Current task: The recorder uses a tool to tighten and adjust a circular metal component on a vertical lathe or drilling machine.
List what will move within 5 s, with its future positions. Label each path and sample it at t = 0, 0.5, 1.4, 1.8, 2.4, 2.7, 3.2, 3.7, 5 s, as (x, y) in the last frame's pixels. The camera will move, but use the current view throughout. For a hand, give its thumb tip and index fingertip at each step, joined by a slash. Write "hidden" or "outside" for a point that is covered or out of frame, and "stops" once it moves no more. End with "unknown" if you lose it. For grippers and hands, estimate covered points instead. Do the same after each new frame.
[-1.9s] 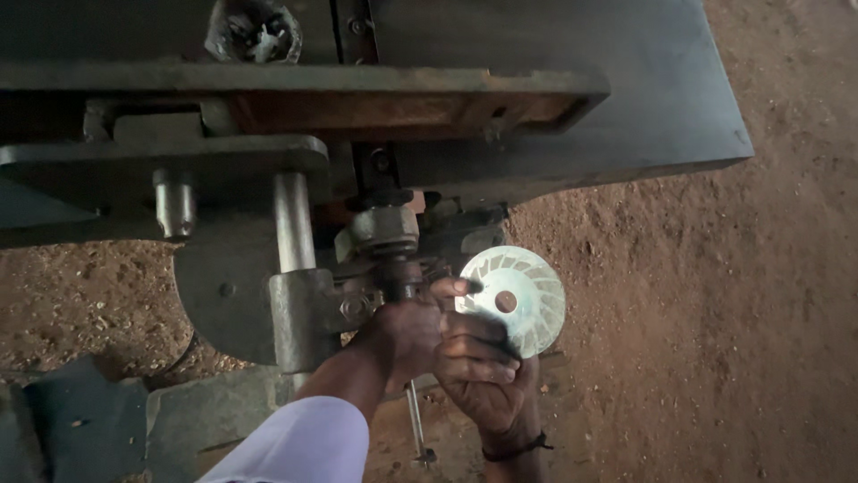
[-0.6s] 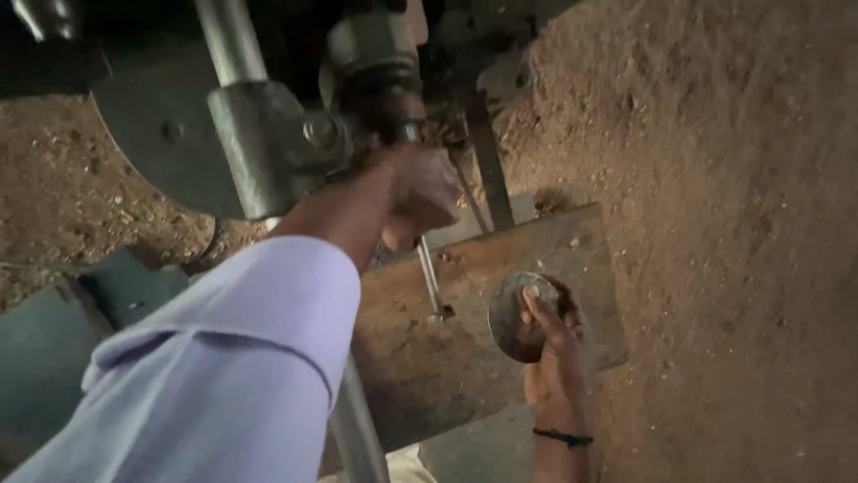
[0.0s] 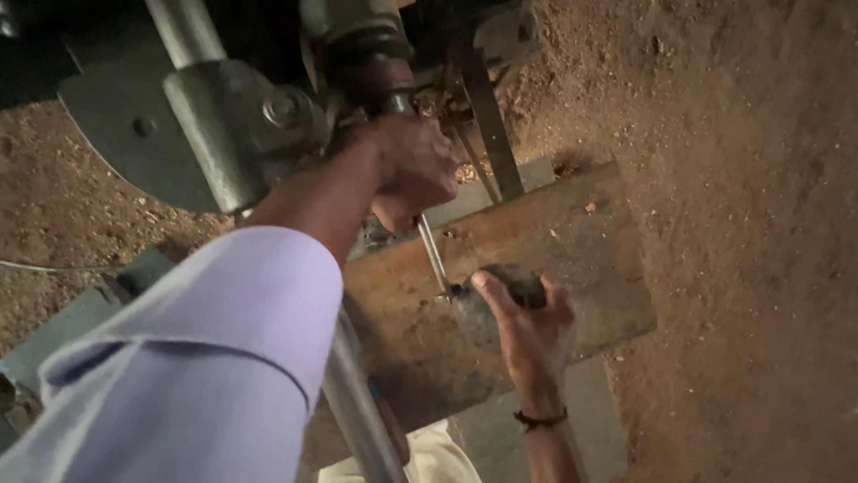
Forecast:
round metal grinding disc: (499, 303) (495, 263) (518, 305) (508, 309) (509, 310) (512, 311) (505, 270) (522, 318) (489, 266)
left hand: (393, 214)/(410, 192) (393, 217)/(411, 199) (401, 236)/(421, 216) (397, 231)/(419, 215) (406, 232)/(432, 213) (409, 224)/(431, 207) (409, 220)/(422, 204) (399, 215)/(402, 201) (377, 218)/(386, 189)
right hand: (481, 274)/(507, 278) (484, 244)/(511, 250) (503, 273)/(567, 281) (493, 280)/(516, 286) (496, 279)/(515, 293) (503, 286)/(522, 287) (494, 241)/(526, 256) (513, 280)/(528, 271) (485, 252)/(492, 250)

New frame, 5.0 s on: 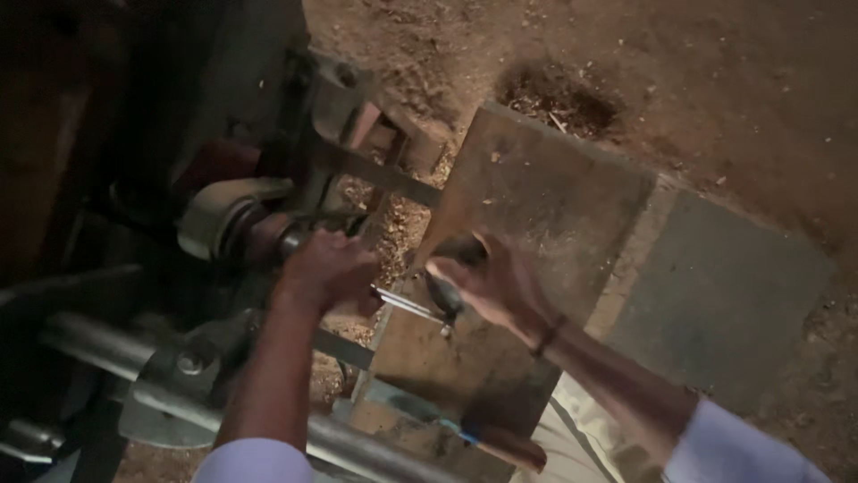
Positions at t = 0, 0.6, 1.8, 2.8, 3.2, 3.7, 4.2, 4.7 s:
round metal grinding disc: (456, 272) (469, 274) (456, 263) (538, 282) (551, 317) (489, 322) (500, 312) (498, 290)
left hand: (367, 306)/(358, 283) (374, 315)/(363, 287) (380, 301)/(372, 274) (372, 295)/(361, 274) (371, 304)/(347, 283) (382, 284)/(362, 257) (387, 293)/(376, 267) (394, 304)/(381, 272)
right hand: (440, 269)/(453, 258) (453, 268)/(468, 255) (451, 255)/(464, 244) (532, 257)/(548, 254) (552, 294)/(557, 279) (490, 300)/(501, 276) (485, 287)/(492, 275) (484, 271)/(490, 267)

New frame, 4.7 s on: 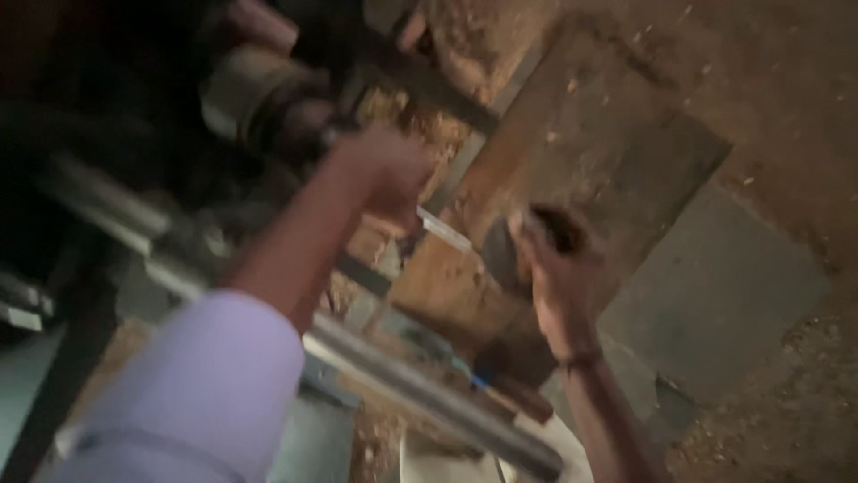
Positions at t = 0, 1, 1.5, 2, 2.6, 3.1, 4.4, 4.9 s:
round metal grinding disc: (527, 250) (578, 276) (591, 251) (585, 241) (589, 232) (624, 209) (547, 257) (567, 250)
left hand: (408, 245)/(397, 207) (405, 225)/(379, 210) (419, 233)/(406, 204) (423, 232)/(410, 207) (420, 229)/(406, 207) (420, 228)/(406, 207) (432, 230)/(434, 196) (428, 234)/(422, 207)
right hand: (517, 226)/(522, 223) (585, 267)/(566, 241) (594, 245)/(600, 224) (597, 245)/(602, 223) (615, 267)/(607, 216) (650, 215)/(635, 202) (538, 230)/(550, 227) (560, 235)/(569, 214)

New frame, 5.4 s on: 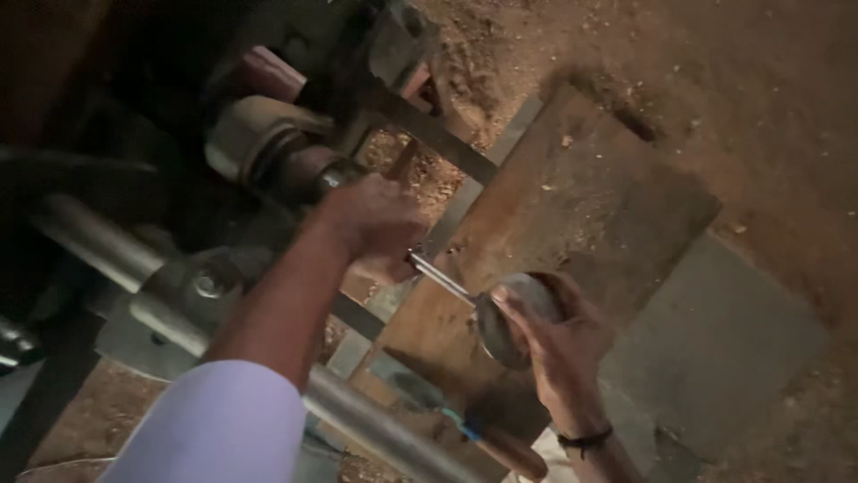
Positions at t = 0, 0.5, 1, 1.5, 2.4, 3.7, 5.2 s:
round metal grinding disc: (519, 318) (507, 307) (511, 314) (509, 308) (508, 319) (518, 321) (499, 282)
left hand: (403, 262)/(392, 240) (394, 270)/(391, 242) (394, 246)/(393, 236) (391, 237)/(384, 224) (379, 261)/(371, 239) (382, 271)/(371, 238) (381, 257)/(376, 238)
right hand: (502, 283)/(521, 267) (495, 273)/(511, 258) (498, 273)/(515, 256) (498, 276)/(515, 261) (487, 295)/(508, 277) (489, 285)/(510, 269) (483, 266)/(505, 255)

